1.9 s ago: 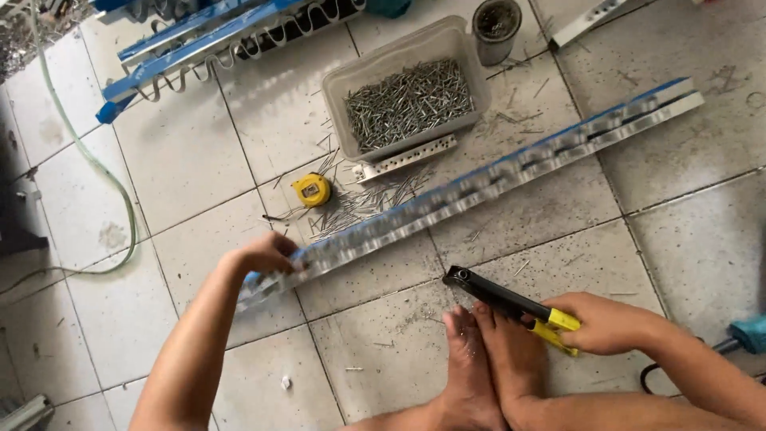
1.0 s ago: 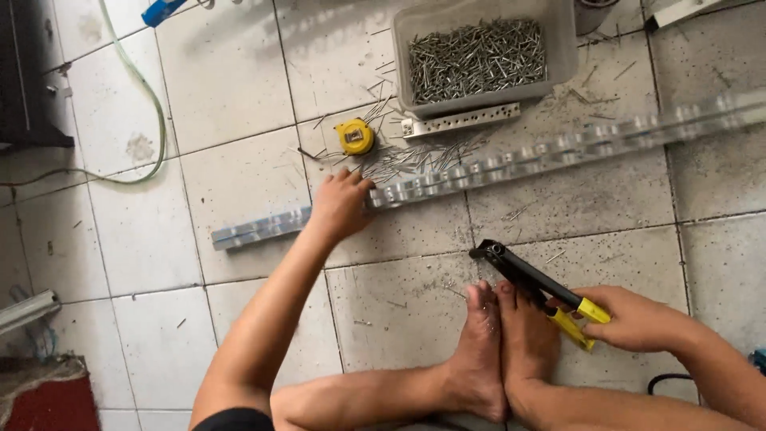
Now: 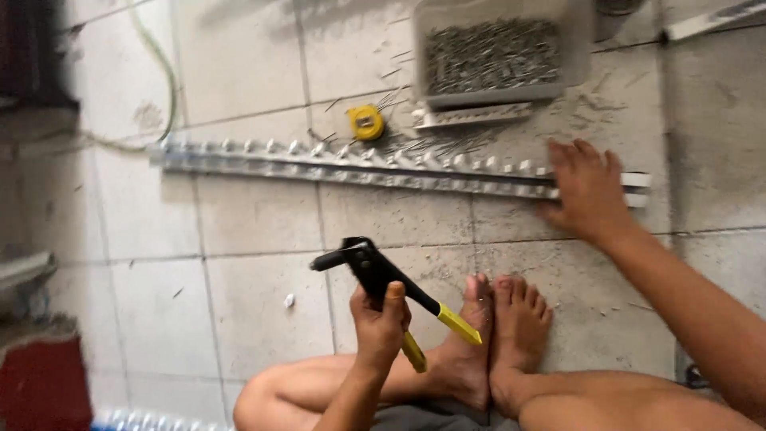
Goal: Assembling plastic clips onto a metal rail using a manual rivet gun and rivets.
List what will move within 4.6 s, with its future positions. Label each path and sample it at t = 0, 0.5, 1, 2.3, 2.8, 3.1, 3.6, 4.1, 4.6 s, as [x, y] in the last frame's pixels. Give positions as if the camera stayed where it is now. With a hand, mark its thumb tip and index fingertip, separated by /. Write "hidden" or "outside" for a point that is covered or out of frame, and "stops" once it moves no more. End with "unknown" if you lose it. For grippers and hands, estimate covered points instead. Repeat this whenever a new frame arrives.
black rivet gun with yellow handles: [390, 287] [398, 310] [393, 311] [412, 294] [452, 275] [486, 251] [517, 300] [501, 314] [483, 273]
metal rail with clips and blue film: [401, 180] [421, 178] [421, 200] [409, 208] stops
metal rail with clips and blue film: [401, 162] [418, 165] [417, 188] [387, 162] stops
left hand: [400, 285]/[397, 293] [407, 313]/[401, 316] [403, 314]/[400, 316] [426, 297]/[423, 301] [460, 280]/[458, 273] [489, 262]/[490, 248] [517, 319]/[501, 283] [489, 342]/[478, 304] [473, 293]/[460, 280]
right hand: [539, 203]/[550, 141] [546, 172]/[544, 155] [547, 193]/[544, 168] [566, 197]/[560, 197] [529, 84]/[520, 77] [517, 72]/[508, 69] [528, 74]/[525, 67] [523, 71]/[529, 69] [483, 239]/[468, 232]

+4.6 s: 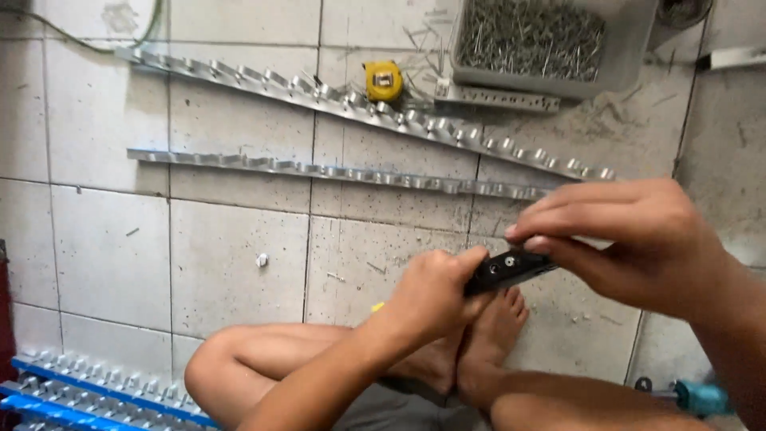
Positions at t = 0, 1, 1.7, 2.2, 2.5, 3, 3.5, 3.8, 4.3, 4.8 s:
black rivet gun with yellow handles: [503, 271] [517, 216] [597, 282] [561, 263] [569, 258] [565, 251] [570, 253] [577, 258] [569, 256] [571, 260]
metal rail with clips and blue film: [389, 180] [389, 180] [349, 207] [326, 192] [323, 191] [320, 190] [346, 189] stops
left hand: [489, 290]/[477, 274] [528, 267]/[490, 230] [398, 207]/[395, 199] [485, 208]/[490, 189] [483, 203]/[488, 189] [489, 206]/[493, 188] [550, 201]/[576, 229] [547, 204]/[580, 237] [532, 216]/[572, 239] [534, 217]/[572, 239]
right hand: [538, 249]/[525, 238] [471, 280]/[481, 275] [588, 331]/[584, 315] [564, 296]/[562, 295] [576, 284]/[571, 283] [569, 277]/[578, 281] [571, 299]/[595, 298] [565, 321]/[597, 305] [574, 319]/[589, 322] [567, 320]/[585, 313]

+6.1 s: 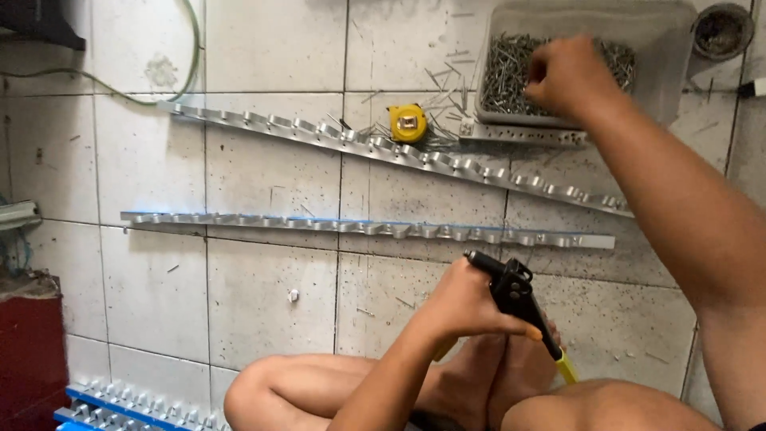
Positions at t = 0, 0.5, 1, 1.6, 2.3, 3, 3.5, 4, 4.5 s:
black rivet gun with yellow handles: [518, 302] [530, 308] [561, 318] [593, 326] [584, 284] [558, 274] [561, 273] [549, 260] [568, 265]
left hand: [534, 339]/[519, 299] [544, 339]/[529, 297] [564, 354]/[530, 317] [572, 359]/[560, 318] [563, 267]/[563, 275] [493, 262]/[484, 229] [494, 255]/[481, 221] [527, 248]/[534, 255] [525, 220]/[568, 243]
right hand: [536, 91]/[534, 84] [535, 89]/[530, 80] [579, 115]/[573, 113] [583, 280]/[589, 270] [587, 362]/[584, 334] [548, 320]/[562, 320] [569, 302]/[566, 309] [558, 309]/[583, 320] [579, 331]/[594, 336]

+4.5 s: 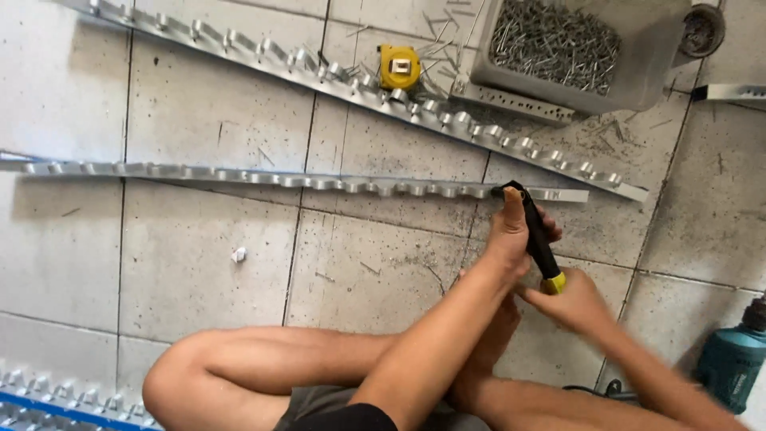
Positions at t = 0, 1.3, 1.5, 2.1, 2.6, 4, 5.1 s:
black rivet gun with yellow handles: [536, 237] [527, 237] [542, 251] [540, 241] [539, 236] [548, 250] [525, 271]
left hand: [508, 189]/[539, 215] [486, 193]/[531, 225] [506, 193]/[539, 223] [528, 181]/[553, 224] [517, 173]/[552, 216] [544, 190]/[560, 228] [543, 301]/[520, 263]
right hand: [535, 297]/[547, 302] [538, 286]/[556, 275] [569, 316]/[571, 312] [512, 288]/[530, 295] [529, 292]/[542, 299] [527, 304]/[538, 310] [583, 50]/[579, 31]

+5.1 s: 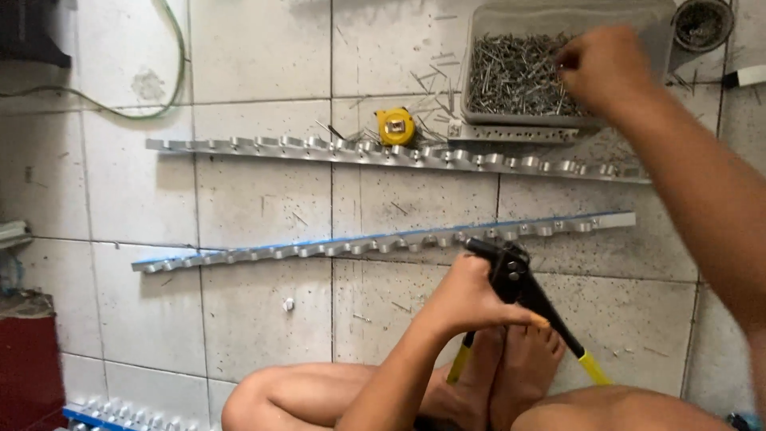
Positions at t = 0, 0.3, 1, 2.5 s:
black rivet gun with yellow handles: [524, 293] [574, 320] [580, 283] [544, 266]
left hand: [543, 322]/[521, 286] [570, 354]/[553, 300] [603, 293]/[584, 283] [486, 227]/[466, 201]
right hand: [565, 74]/[559, 58] [525, 265]/[500, 237] [638, 367]/[577, 288] [523, 306]/[539, 298]

